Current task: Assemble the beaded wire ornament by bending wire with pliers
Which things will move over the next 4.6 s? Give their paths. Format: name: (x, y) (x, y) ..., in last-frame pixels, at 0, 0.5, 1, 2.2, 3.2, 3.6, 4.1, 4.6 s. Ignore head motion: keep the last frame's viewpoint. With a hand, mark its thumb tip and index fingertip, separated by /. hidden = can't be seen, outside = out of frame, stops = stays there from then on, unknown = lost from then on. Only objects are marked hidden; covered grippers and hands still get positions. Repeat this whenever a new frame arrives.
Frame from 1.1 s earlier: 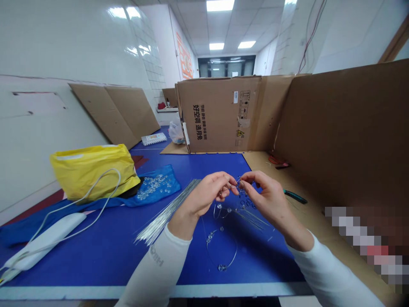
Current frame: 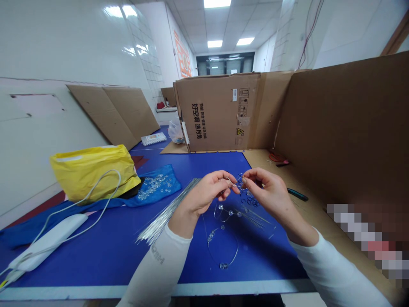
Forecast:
left hand: (235, 182)/(236, 182) (237, 193)/(240, 186) (237, 195)/(240, 188) (242, 194)/(238, 187) (242, 189)/(236, 181) (238, 193)/(236, 187) (240, 191)/(236, 186) (241, 190)/(237, 187)

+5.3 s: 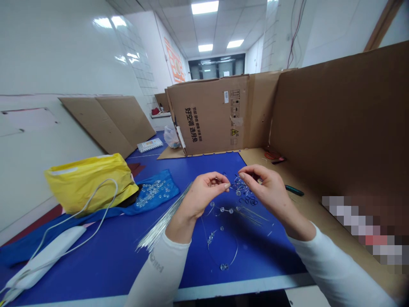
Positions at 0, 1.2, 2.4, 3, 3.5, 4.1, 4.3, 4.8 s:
thin wire with clear beads: (229, 199) (220, 192) (209, 170) (211, 190) (214, 202) (209, 201) stops
green-handled needle-nose pliers: (289, 188) (283, 179) (256, 181) (267, 177) (240, 186) (233, 189) stops
left hand: (232, 185)/(229, 184) (216, 175)/(213, 174) (200, 175)/(202, 176) (205, 169)/(200, 171) (211, 176)/(207, 177) stops
right hand: (241, 174)/(238, 177) (278, 184)/(278, 184) (263, 177)/(251, 175) (272, 177)/(258, 172) (247, 192)/(239, 183) stops

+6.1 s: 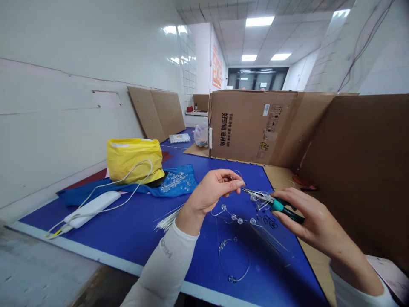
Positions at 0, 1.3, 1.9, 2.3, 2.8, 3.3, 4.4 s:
thin wire with clear beads: (239, 208) (240, 208) (235, 209) (233, 207) (249, 201) (260, 197) (257, 204)
green-handled needle-nose pliers: (273, 203) (273, 203) (271, 203) (270, 202) (293, 192) (309, 221) (310, 226)
left hand: (247, 183)/(243, 185) (246, 184)/(239, 186) (245, 190)/(238, 190) (246, 192)/(238, 191) (246, 189)/(242, 190) (241, 199)/(257, 202) (255, 216)/(265, 221)
right hand: (275, 210)/(271, 200) (275, 210)/(270, 198) (284, 208)/(272, 198) (287, 208)/(271, 198) (294, 199)/(293, 185) (307, 231)/(301, 212) (309, 235)/(296, 213)

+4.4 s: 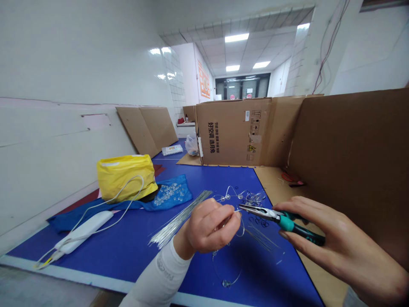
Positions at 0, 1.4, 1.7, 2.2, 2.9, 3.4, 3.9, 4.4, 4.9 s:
green-handled needle-nose pliers: (282, 219) (284, 224) (282, 223) (276, 217) (281, 216) (277, 215) (275, 215) (273, 214) (272, 213)
left hand: (232, 217)/(240, 220) (234, 220)/(235, 218) (235, 219)/(233, 215) (230, 204)/(230, 205) (222, 193)/(221, 195) (222, 194)/(222, 192) (227, 198)/(228, 197) (231, 199)/(233, 199) (233, 196)/(231, 197)
right hand: (281, 228)/(271, 209) (283, 235)/(272, 216) (283, 234)/(274, 217) (280, 225)/(273, 212) (281, 227)/(276, 206) (278, 227)/(273, 207) (278, 226)/(274, 206) (274, 224)/(270, 205) (273, 223)/(269, 206)

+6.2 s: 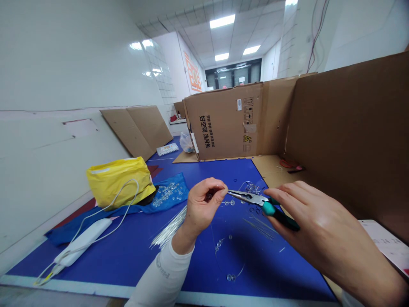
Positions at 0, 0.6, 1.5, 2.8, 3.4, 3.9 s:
thin wire with clear beads: (232, 198) (232, 198) (232, 196) (246, 201) (246, 199) (248, 197)
green-handled needle-nose pliers: (267, 203) (266, 203) (271, 202) (285, 182) (283, 177) (282, 178)
left hand: (227, 190)/(226, 192) (226, 189)/(225, 192) (220, 188)/(219, 187) (247, 228)/(255, 234) (245, 216)/(249, 223) (240, 209)/(244, 205)
right hand: (268, 212)/(264, 198) (266, 213)/(265, 200) (272, 212)/(268, 193) (268, 196)/(266, 187) (268, 189)/(267, 182) (266, 190)/(265, 183)

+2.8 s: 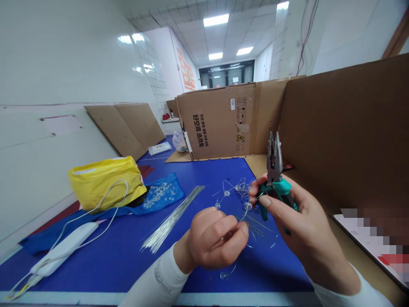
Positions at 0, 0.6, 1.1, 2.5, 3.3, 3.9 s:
thin wire with clear beads: (238, 200) (238, 198) (240, 196) (220, 211) (225, 221) (224, 219)
green-handled needle-nose pliers: (275, 181) (273, 176) (272, 177) (268, 201) (259, 204) (258, 203)
left hand: (238, 226)/(246, 232) (237, 215)/(241, 222) (232, 208)/(236, 204) (218, 189)/(214, 195) (226, 195)/(222, 198) (225, 193)/(220, 196)
right hand: (258, 195)/(257, 186) (259, 187)/(258, 181) (257, 188)/(256, 182) (268, 215)/(260, 200) (259, 216)/(252, 203) (258, 214)/(250, 203)

